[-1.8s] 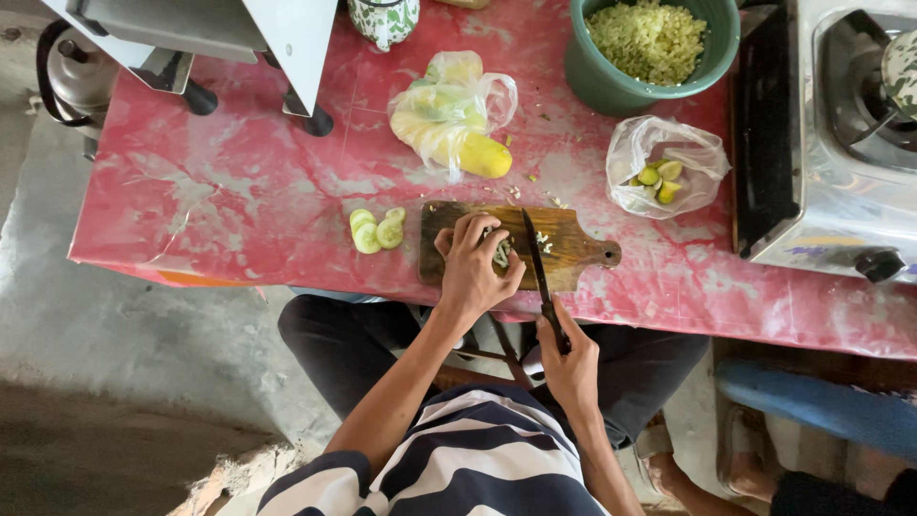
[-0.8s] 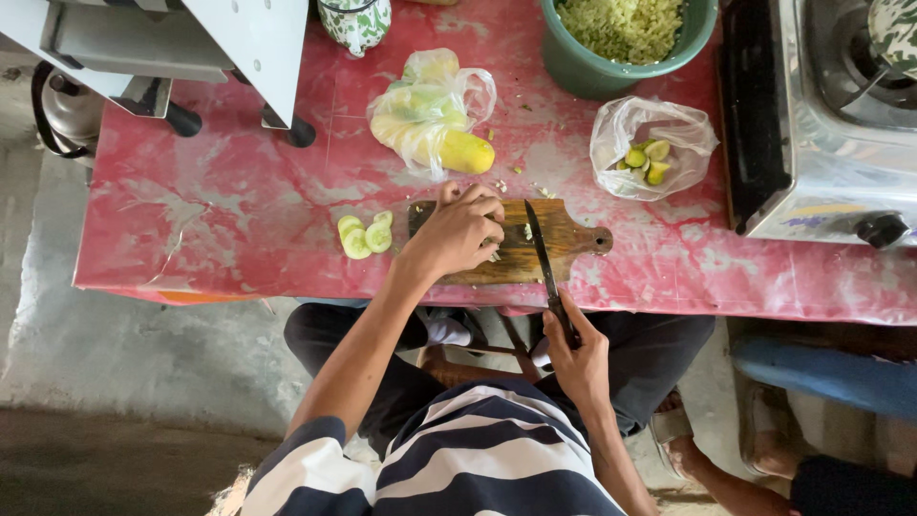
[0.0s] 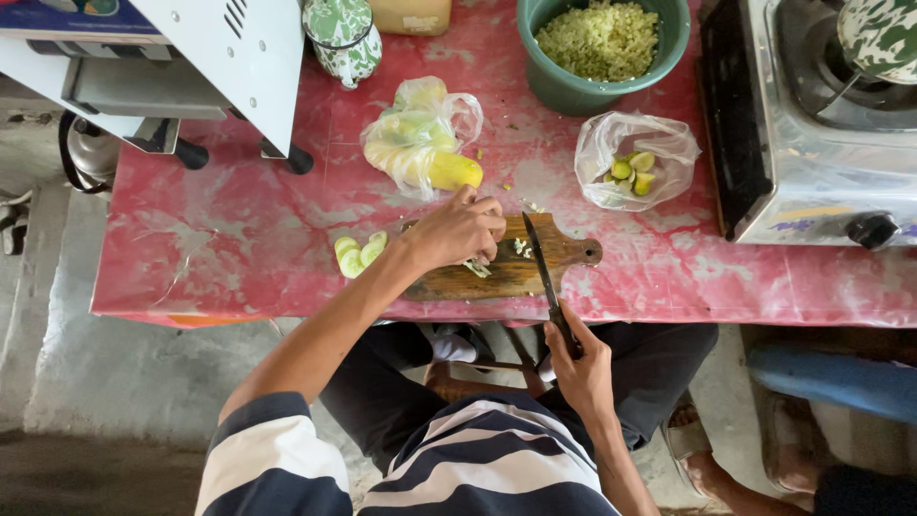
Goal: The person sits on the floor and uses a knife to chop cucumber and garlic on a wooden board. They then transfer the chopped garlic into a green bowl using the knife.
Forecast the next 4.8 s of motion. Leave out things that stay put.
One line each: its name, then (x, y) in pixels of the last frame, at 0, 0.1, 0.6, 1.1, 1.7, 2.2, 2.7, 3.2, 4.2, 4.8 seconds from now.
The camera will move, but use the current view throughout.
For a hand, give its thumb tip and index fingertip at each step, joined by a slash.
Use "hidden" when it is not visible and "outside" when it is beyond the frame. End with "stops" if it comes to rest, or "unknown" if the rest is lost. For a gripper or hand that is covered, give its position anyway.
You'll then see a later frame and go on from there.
black-handled kitchen knife: (547, 284) (548, 284) (531, 290) (520, 291) (516, 293) (518, 294) (524, 289) (520, 290) (517, 292) (504, 306)
bunch of thin cucumber strips: (477, 267) (475, 268) (495, 254) (492, 252) (489, 251) (488, 250) (492, 251) (469, 254) (468, 262) (470, 252)
left hand: (483, 259)/(482, 263) (482, 260)/(481, 263) (495, 263)/(491, 251) (485, 265)/(486, 255) (483, 269)/(484, 258) (484, 268)/(486, 259) (485, 271)/(486, 261) (490, 276)/(491, 262) (454, 260)/(460, 243) (471, 279)/(477, 272)
right hand: (548, 328)/(559, 301) (550, 329)/(560, 302) (534, 332)/(545, 307) (522, 332)/(534, 306) (519, 334)/(531, 306) (520, 335)/(533, 308) (524, 329)/(539, 301) (521, 330)/(535, 303) (520, 335)/(535, 309) (507, 347)/(516, 319)

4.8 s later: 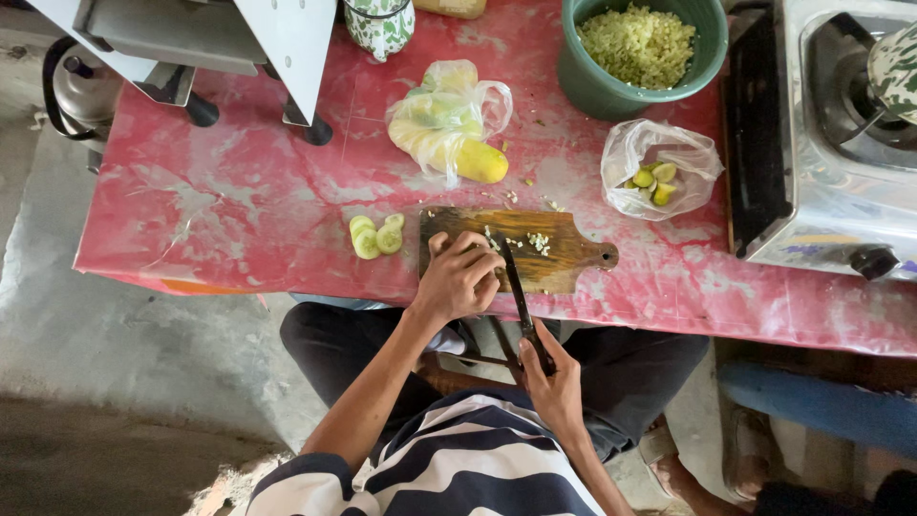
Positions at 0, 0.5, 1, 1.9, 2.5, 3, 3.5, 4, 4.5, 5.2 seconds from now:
black-handled kitchen knife: (520, 302) (532, 293) (532, 295) (533, 287) (537, 280) (536, 289) (527, 289) (537, 288) (527, 289) (525, 289)
bunch of thin cucumber strips: (493, 245) (509, 256) (495, 254) (511, 254) (503, 255) (497, 256) (510, 258) (513, 253) hidden hidden
right hand: (522, 344)/(530, 317) (531, 339)/(541, 315) (531, 336)/(545, 310) (532, 323)/(548, 300) (536, 321)/(550, 299) (533, 332)/(547, 307) (528, 332)/(541, 310) (536, 329)/(552, 305) (527, 329)/(541, 306) (526, 325)/(537, 301)

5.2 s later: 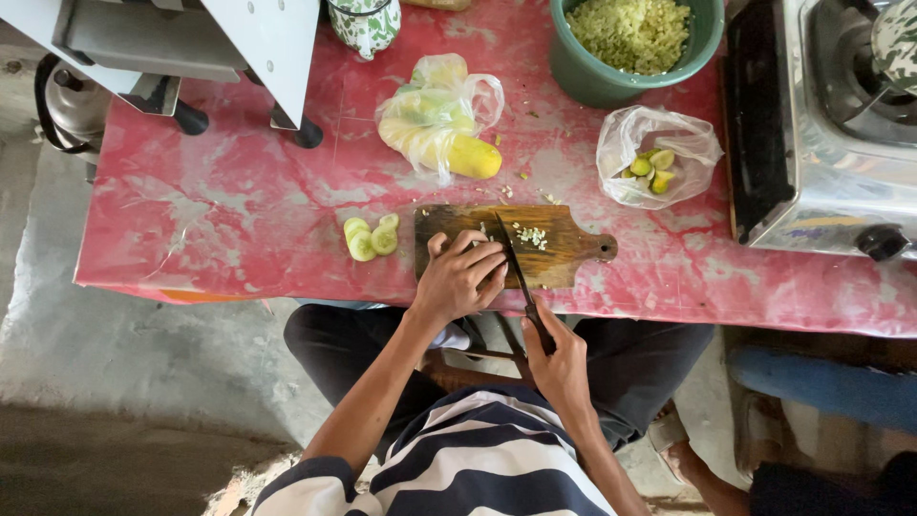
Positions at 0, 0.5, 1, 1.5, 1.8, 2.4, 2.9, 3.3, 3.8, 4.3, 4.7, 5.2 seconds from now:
left hand: (502, 267)/(501, 259) (477, 242)/(478, 220) (489, 257)/(495, 230) (486, 259)/(495, 236) (484, 255)/(493, 234) (487, 256)/(491, 236) (492, 259)/(496, 240) (494, 257)/(500, 242) (490, 257)/(497, 243) (487, 253)/(491, 242) (482, 260)/(488, 239) (489, 259)/(485, 247)

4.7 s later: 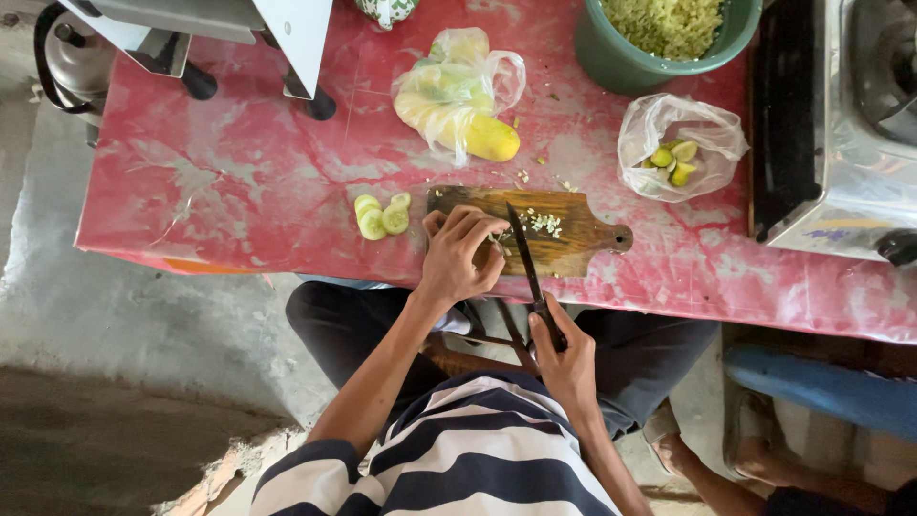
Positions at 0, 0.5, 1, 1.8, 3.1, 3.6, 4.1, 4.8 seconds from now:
left hand: (494, 248)/(502, 227) (501, 247)/(498, 235) (505, 251)/(504, 239) (502, 259)/(505, 245) (501, 258)/(496, 245) (502, 256)/(496, 245) (490, 261)/(485, 254) (492, 256)/(490, 251)
right hand: (534, 320)/(542, 297) (545, 309)/(556, 283) (532, 319)/(547, 295) (529, 300)/(544, 276) (532, 322)/(544, 295) (529, 309)/(544, 282) (522, 317)/(535, 289) (525, 314)/(537, 286)

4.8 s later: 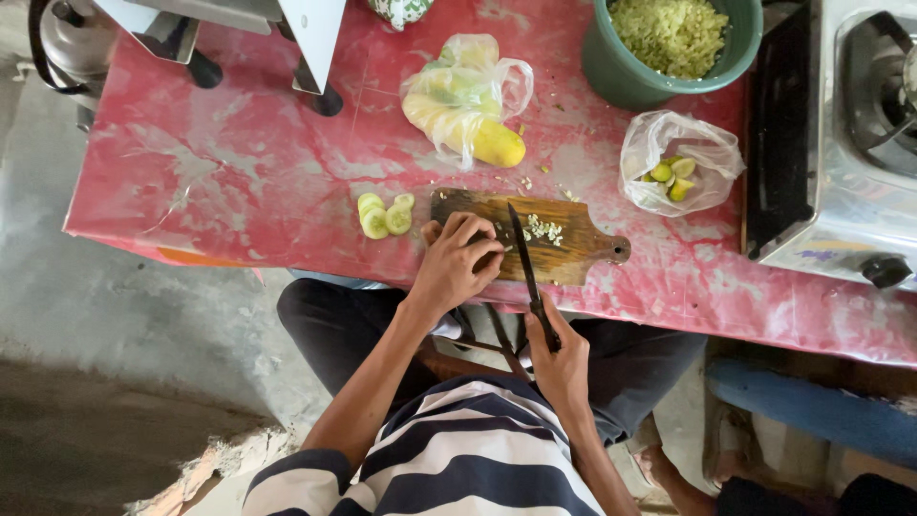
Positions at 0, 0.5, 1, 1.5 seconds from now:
left hand: (497, 259)/(496, 254) (499, 257)/(497, 249) (496, 259)/(495, 252) (490, 243)/(490, 233)

